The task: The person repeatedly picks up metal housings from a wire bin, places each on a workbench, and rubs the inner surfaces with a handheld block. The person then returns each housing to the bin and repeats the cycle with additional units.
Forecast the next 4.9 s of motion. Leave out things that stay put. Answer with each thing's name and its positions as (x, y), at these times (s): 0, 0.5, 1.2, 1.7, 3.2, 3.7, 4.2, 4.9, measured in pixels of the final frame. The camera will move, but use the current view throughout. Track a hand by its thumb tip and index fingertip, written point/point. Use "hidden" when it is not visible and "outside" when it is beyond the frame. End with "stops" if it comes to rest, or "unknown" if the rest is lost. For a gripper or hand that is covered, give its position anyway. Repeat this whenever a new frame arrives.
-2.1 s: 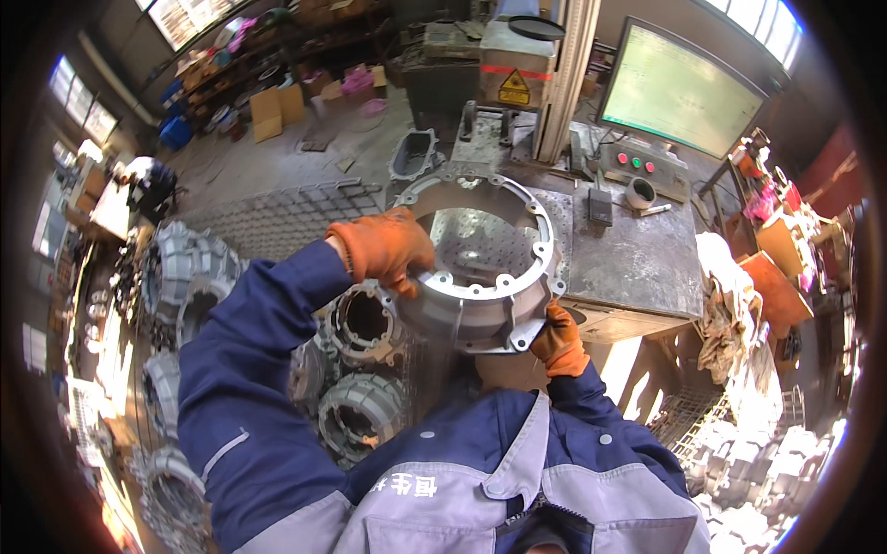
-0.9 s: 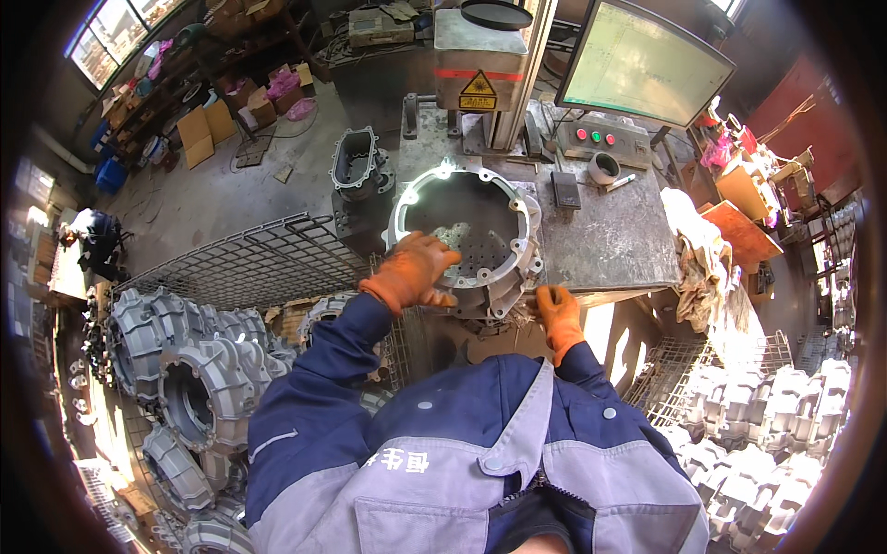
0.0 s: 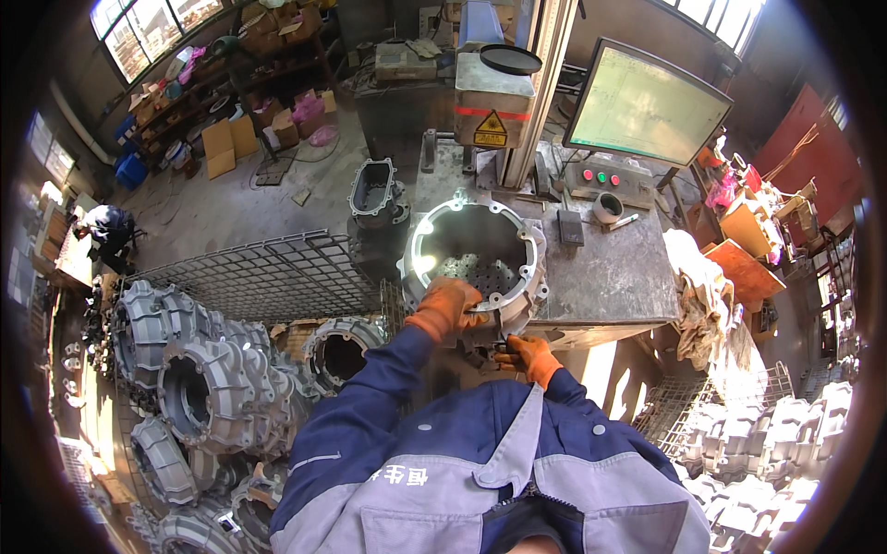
left hand: (481, 320)/(468, 307) (484, 322)/(465, 309) (478, 324)/(465, 309) (485, 323)/(468, 310) (466, 320)/(450, 303) (460, 302)/(444, 292) (479, 318)/(470, 298) (510, 316)/(494, 305)
right hand: (510, 337)/(508, 339) (563, 295)/(564, 295) (581, 257)/(581, 241) (568, 253)/(572, 238) (493, 335)/(485, 340) (478, 327)/(474, 334) (500, 340)/(488, 344) (495, 345)/(484, 344)

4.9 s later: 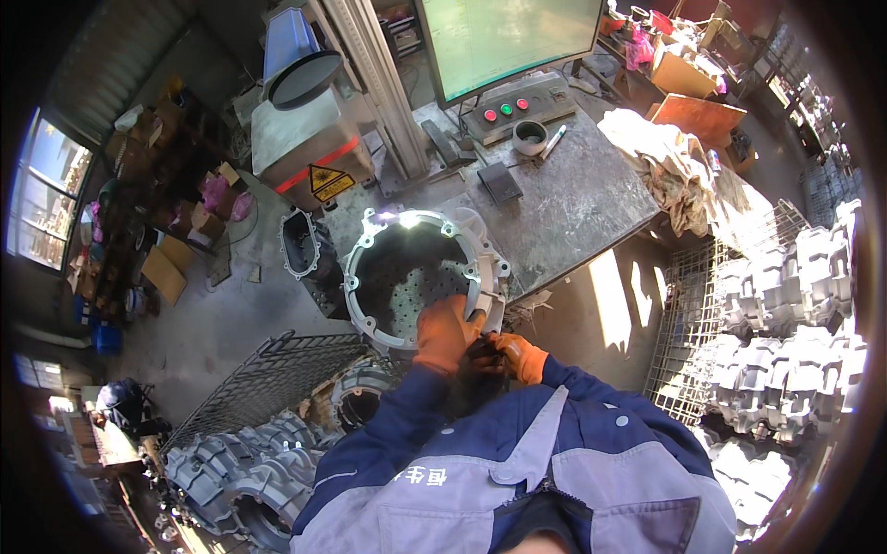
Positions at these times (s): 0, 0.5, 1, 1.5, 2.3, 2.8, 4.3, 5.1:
round cast metal housing: (423, 284) (416, 266) (691, 341) (776, 515) hidden hidden hidden hidden
left hand: (482, 313)/(462, 309) (468, 301)/(447, 295) (689, 335)/(668, 328) unknown
right hand: (488, 335)/(478, 339) (458, 320)/(457, 325) (659, 420)/(651, 392) (716, 535)/(722, 521) unknown

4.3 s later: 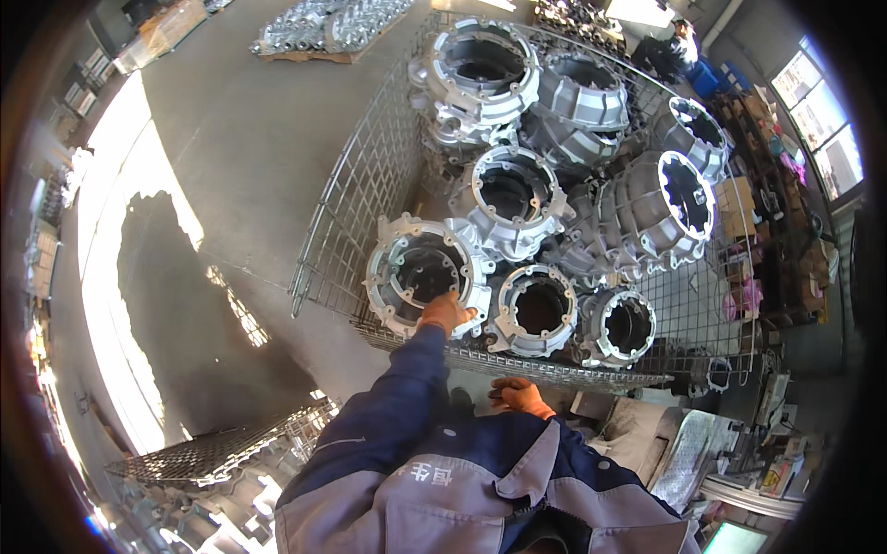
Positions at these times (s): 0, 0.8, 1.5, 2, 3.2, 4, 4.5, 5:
round cast metal housing: (425, 274) (524, 308) (689, 457) (683, 456) (682, 457) (689, 459) stops
left hand: (473, 312)/(452, 296) (540, 337)/(517, 326) (668, 495)/(674, 481) (672, 487)/(676, 473) (666, 464)/(673, 456) stops
right hand: (504, 391)/(492, 383) (516, 374)/(495, 372) (621, 461)/(626, 454) (637, 443)/(640, 434) (630, 470)/(629, 465) (646, 516)/(651, 520) (647, 508)/(641, 510) (632, 479)/(622, 465)

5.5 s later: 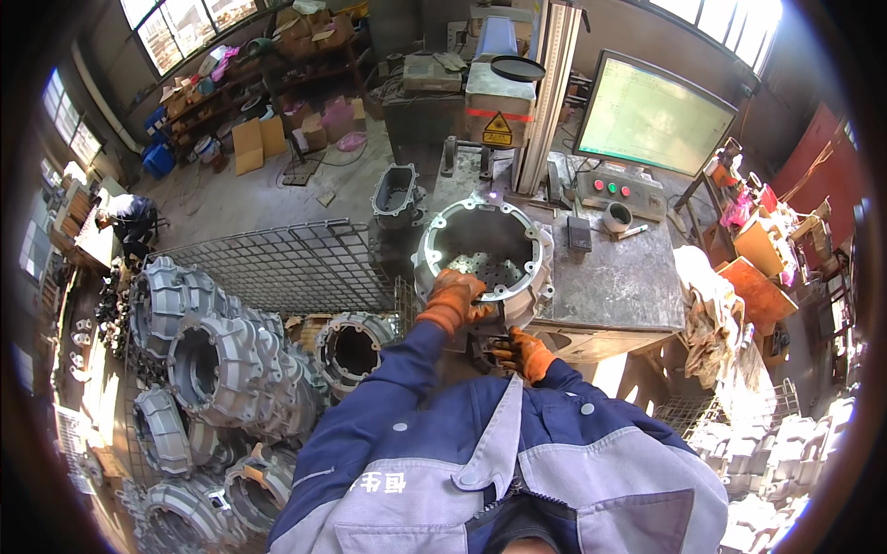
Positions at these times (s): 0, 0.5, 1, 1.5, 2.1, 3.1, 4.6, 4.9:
round cast metal housing: (484, 263) (486, 262) (489, 255) (494, 256) (497, 256) (634, 297) (623, 287) (623, 287)
left hand: (487, 310)/(474, 297) (486, 311)/(472, 298) (515, 309)/(505, 283) (511, 312)/(500, 298) (509, 312)/(497, 299) (623, 362)/(618, 349) (245, 384)/(223, 382) (239, 357)/(226, 360)
right hand: (513, 326)/(498, 338) (511, 328)/(501, 337) (503, 332)/(488, 337) (497, 341)/(488, 337) (494, 338)/(486, 337) (576, 381)/(571, 368) (494, 380)/(493, 379) (504, 382)/(502, 381)

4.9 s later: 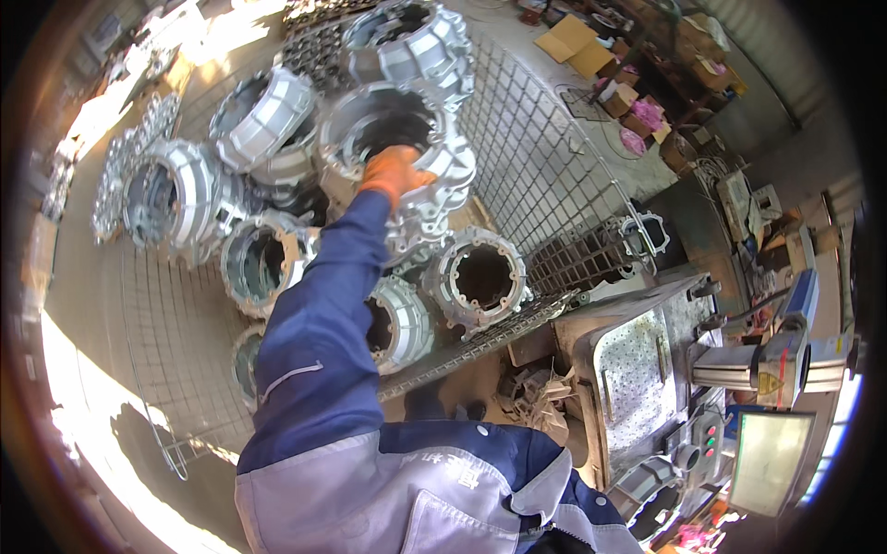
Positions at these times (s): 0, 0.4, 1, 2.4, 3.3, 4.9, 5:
round cast metal housing: (396, 145) (418, 166) (590, 331) (648, 384) (634, 378) stops
left hand: (431, 176)/(411, 158) (400, 125)/(402, 119) (611, 356)/(605, 348) (648, 442)/(650, 422) (601, 406)/(605, 387) stops
right hand: (525, 437)/(522, 432) (516, 416)/(511, 404) (556, 406)/(558, 388) (591, 451)/(574, 448) (584, 426)/(578, 416) (651, 435)/(659, 435) (645, 439)/(653, 438)

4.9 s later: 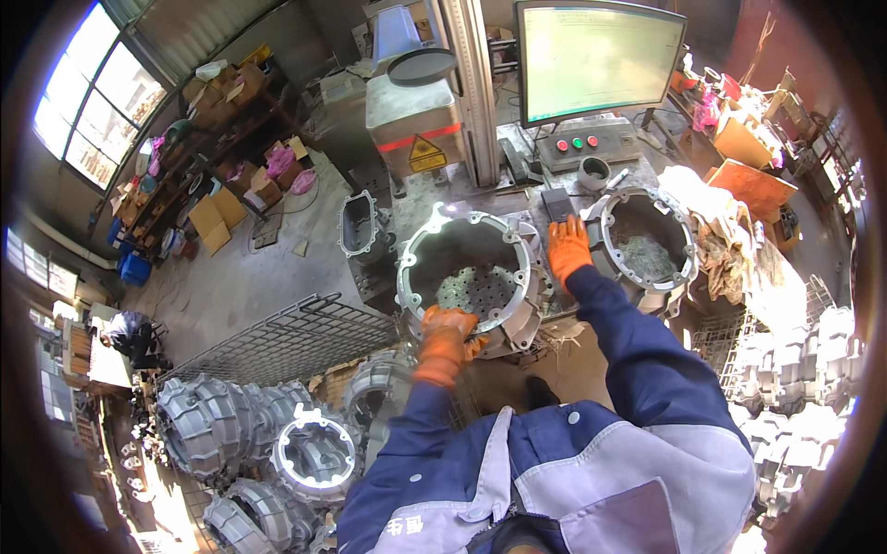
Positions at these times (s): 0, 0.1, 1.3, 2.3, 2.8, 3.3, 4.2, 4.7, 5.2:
round cast metal housing: (643, 247) (643, 247) (669, 265) hidden hidden hidden hidden hidden hidden
left hand: (486, 341)/(470, 329) (486, 342)/(470, 329) (675, 319)/(670, 304) unknown
right hand: (555, 235)/(559, 220) (555, 249)/(557, 235) (612, 329)/(608, 320) outside unknown

